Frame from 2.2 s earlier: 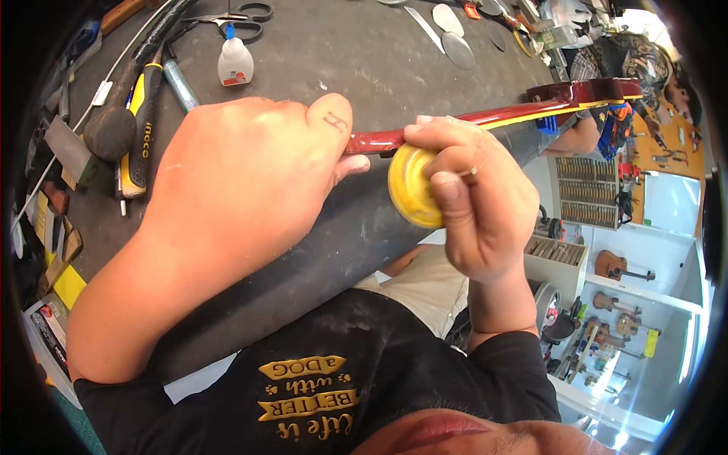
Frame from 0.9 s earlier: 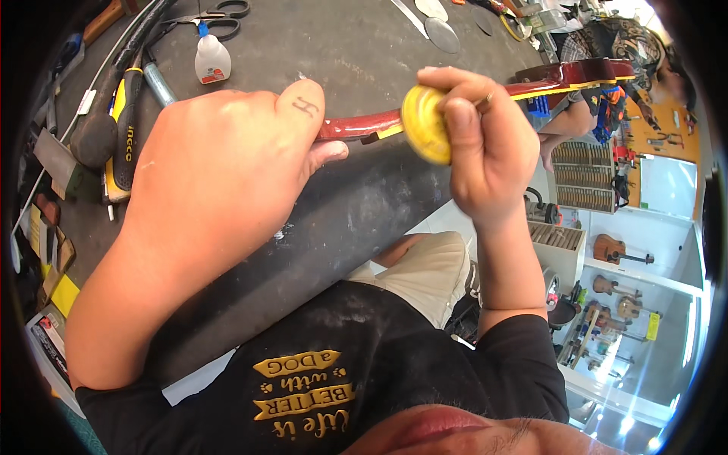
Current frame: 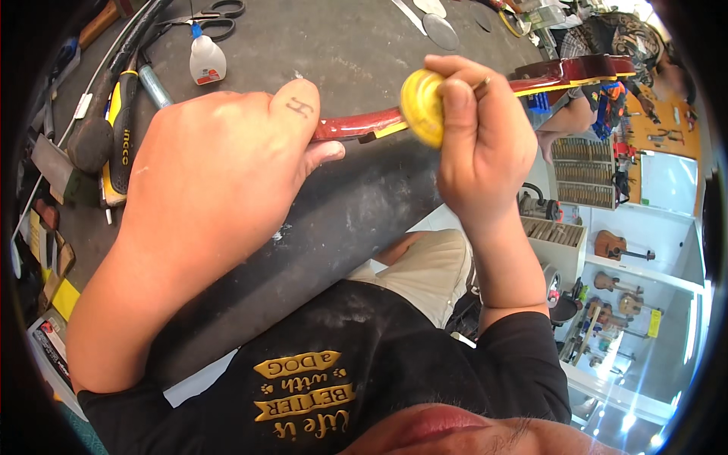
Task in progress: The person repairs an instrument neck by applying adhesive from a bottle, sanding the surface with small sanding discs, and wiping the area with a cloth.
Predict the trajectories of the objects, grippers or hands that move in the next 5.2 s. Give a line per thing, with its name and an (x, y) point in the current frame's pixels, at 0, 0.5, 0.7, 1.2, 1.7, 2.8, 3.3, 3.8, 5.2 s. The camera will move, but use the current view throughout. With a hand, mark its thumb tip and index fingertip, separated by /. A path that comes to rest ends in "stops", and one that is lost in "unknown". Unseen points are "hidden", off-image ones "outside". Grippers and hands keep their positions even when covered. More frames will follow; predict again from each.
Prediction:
yellow round sanding backing pad: (427, 108) (403, 135) (416, 118) (395, 143) (395, 152) (399, 129) (403, 221) (396, 176) (410, 186)
white-backed P400 sanding disc: hidden hidden hidden hidden hidden hidden hidden (395, 185) (386, 231)
dark red guitar with yellow-taped neck: (512, 88) (496, 92) (509, 88) (492, 92) (490, 92) (503, 87) (477, 96) stops
right hand: (437, 88)/(436, 88) (434, 103)/(424, 93) (430, 93)/(427, 89) (425, 85)/(414, 82) (422, 94)/(408, 91) (416, 89)/(409, 88) (405, 204)/(404, 199) (399, 192)/(421, 172) (395, 245)/(407, 230)

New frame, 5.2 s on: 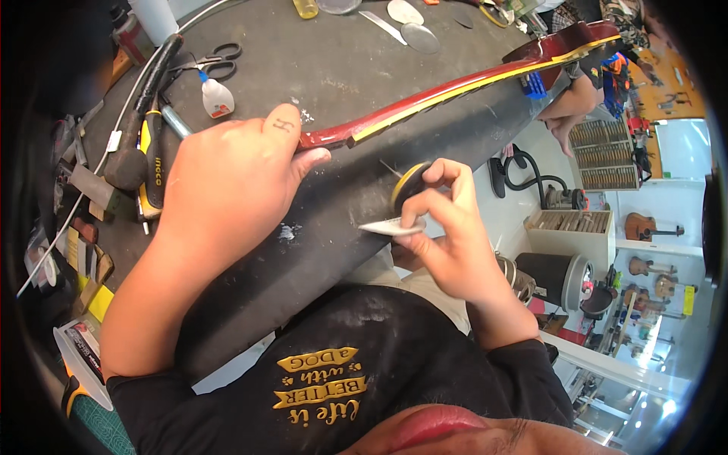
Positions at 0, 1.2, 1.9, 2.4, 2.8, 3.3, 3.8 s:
yellow round sanding backing pad: (409, 185) (358, 45) stops
white-backed P400 sanding disc: (389, 227) (470, 93) (457, 116) (402, 122) (393, 132) (377, 146) (379, 150)
dark red guitar with yellow-taped neck: (450, 91) (424, 101) (433, 97) (457, 81) (449, 83) stops
right hand: (401, 240)/(408, 224) (475, 81)/(486, 56) (432, 156)/(418, 126) (417, 128)/(387, 113) (416, 124)/(384, 114) (392, 150)/(370, 139) (393, 145)/(377, 138)

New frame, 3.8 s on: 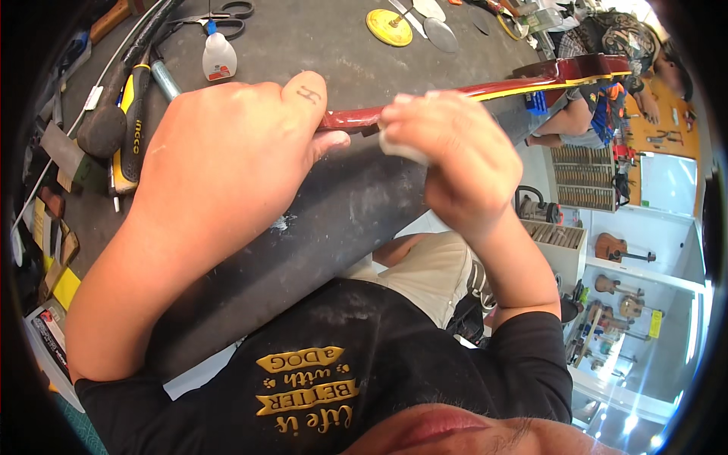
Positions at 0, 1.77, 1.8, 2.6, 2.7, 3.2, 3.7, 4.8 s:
white-backed P400 sanding disc: (398, 142) (400, 95) (401, 93) (380, 103) (394, 100) (382, 98) (371, 100) (378, 100)
dark red guitar with yellow-taped neck: (478, 91) (496, 86) (497, 87) (489, 89) stops
right hand: (412, 139)/(399, 129) (402, 126)/(406, 110) (402, 124)/(405, 108) (392, 132)/(393, 114) (404, 125)/(402, 111) (404, 127)/(397, 111) (404, 140)/(390, 111) (408, 136)/(395, 110)

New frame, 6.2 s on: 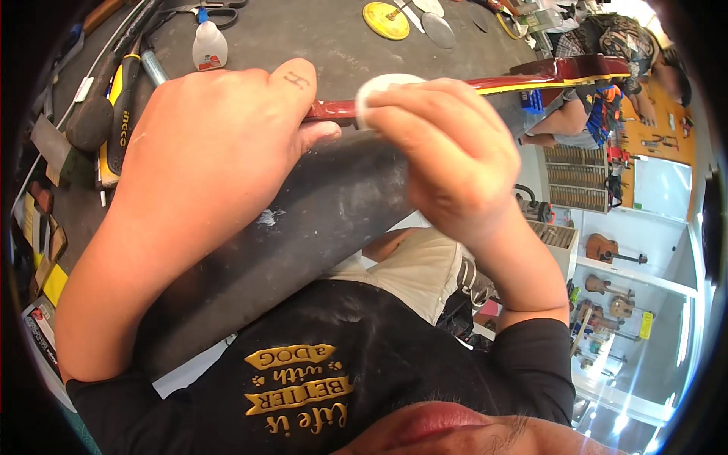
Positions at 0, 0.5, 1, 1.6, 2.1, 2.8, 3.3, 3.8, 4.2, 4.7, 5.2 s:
white-backed P400 sanding disc: (375, 93) (371, 93) (368, 93) (397, 90) (407, 88) (368, 92) (364, 93) (363, 93) (396, 87) (370, 91) (399, 221)
dark red guitar with yellow-taped neck: (481, 85) (481, 86) (478, 87) (504, 85) (508, 85) (486, 86) (490, 85) (493, 84) (511, 81) (495, 82) (463, 85)
right hand: (390, 138)/(384, 109) (388, 139)/(382, 108) (382, 151)/(375, 114) (409, 133)/(402, 102) (423, 123)/(414, 102) (413, 124)/(387, 100) (407, 125)/(384, 101) (411, 117)/(387, 93) (427, 122)/(403, 96) (405, 128)/(392, 99) (405, 245)/(401, 230)

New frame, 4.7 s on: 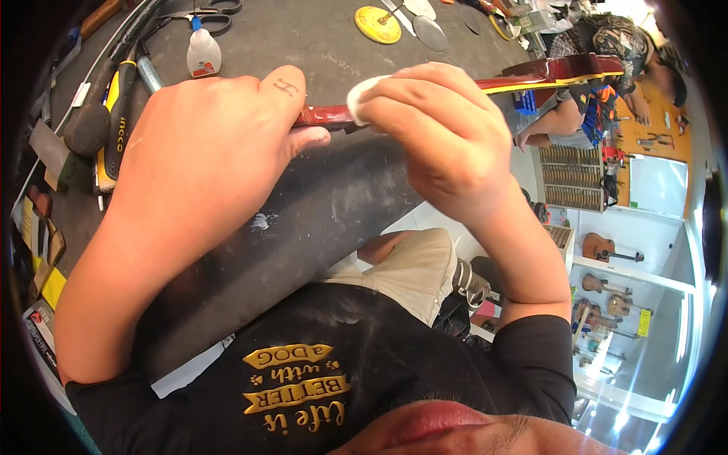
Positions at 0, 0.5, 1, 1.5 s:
white-backed P400 sanding disc: (361, 97) (391, 223) (358, 186) (358, 186)
dark red guitar with yellow-taped neck: (485, 85) (453, 89) stops
right hand: (396, 132)/(383, 104) (397, 246)/(394, 231) (401, 163)/(423, 91) (357, 187)/(359, 98)

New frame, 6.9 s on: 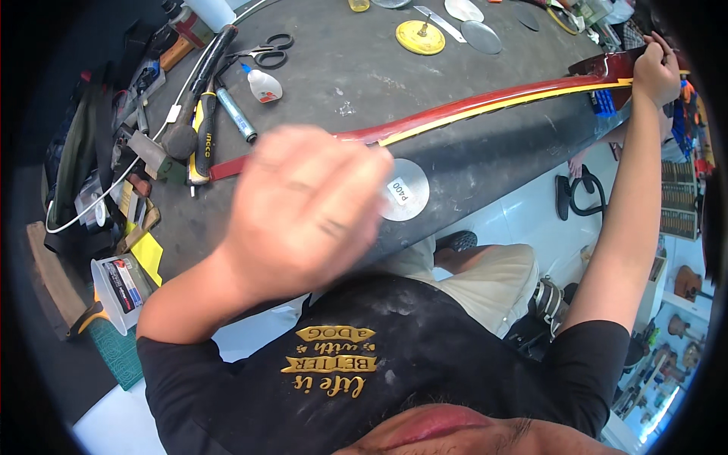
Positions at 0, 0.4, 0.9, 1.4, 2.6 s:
grey sanding disc: (481, 38) (481, 38) (481, 38) (472, 32) (312, 158)
dark red guitar with yellow-taped neck: (478, 105) (508, 96) (522, 91) (494, 94) (502, 77)
left hand: (373, 201)/(390, 152) (343, 159)/(308, 137) (349, 158)/(317, 138) (348, 161)/(316, 138) (351, 151)/(324, 131)

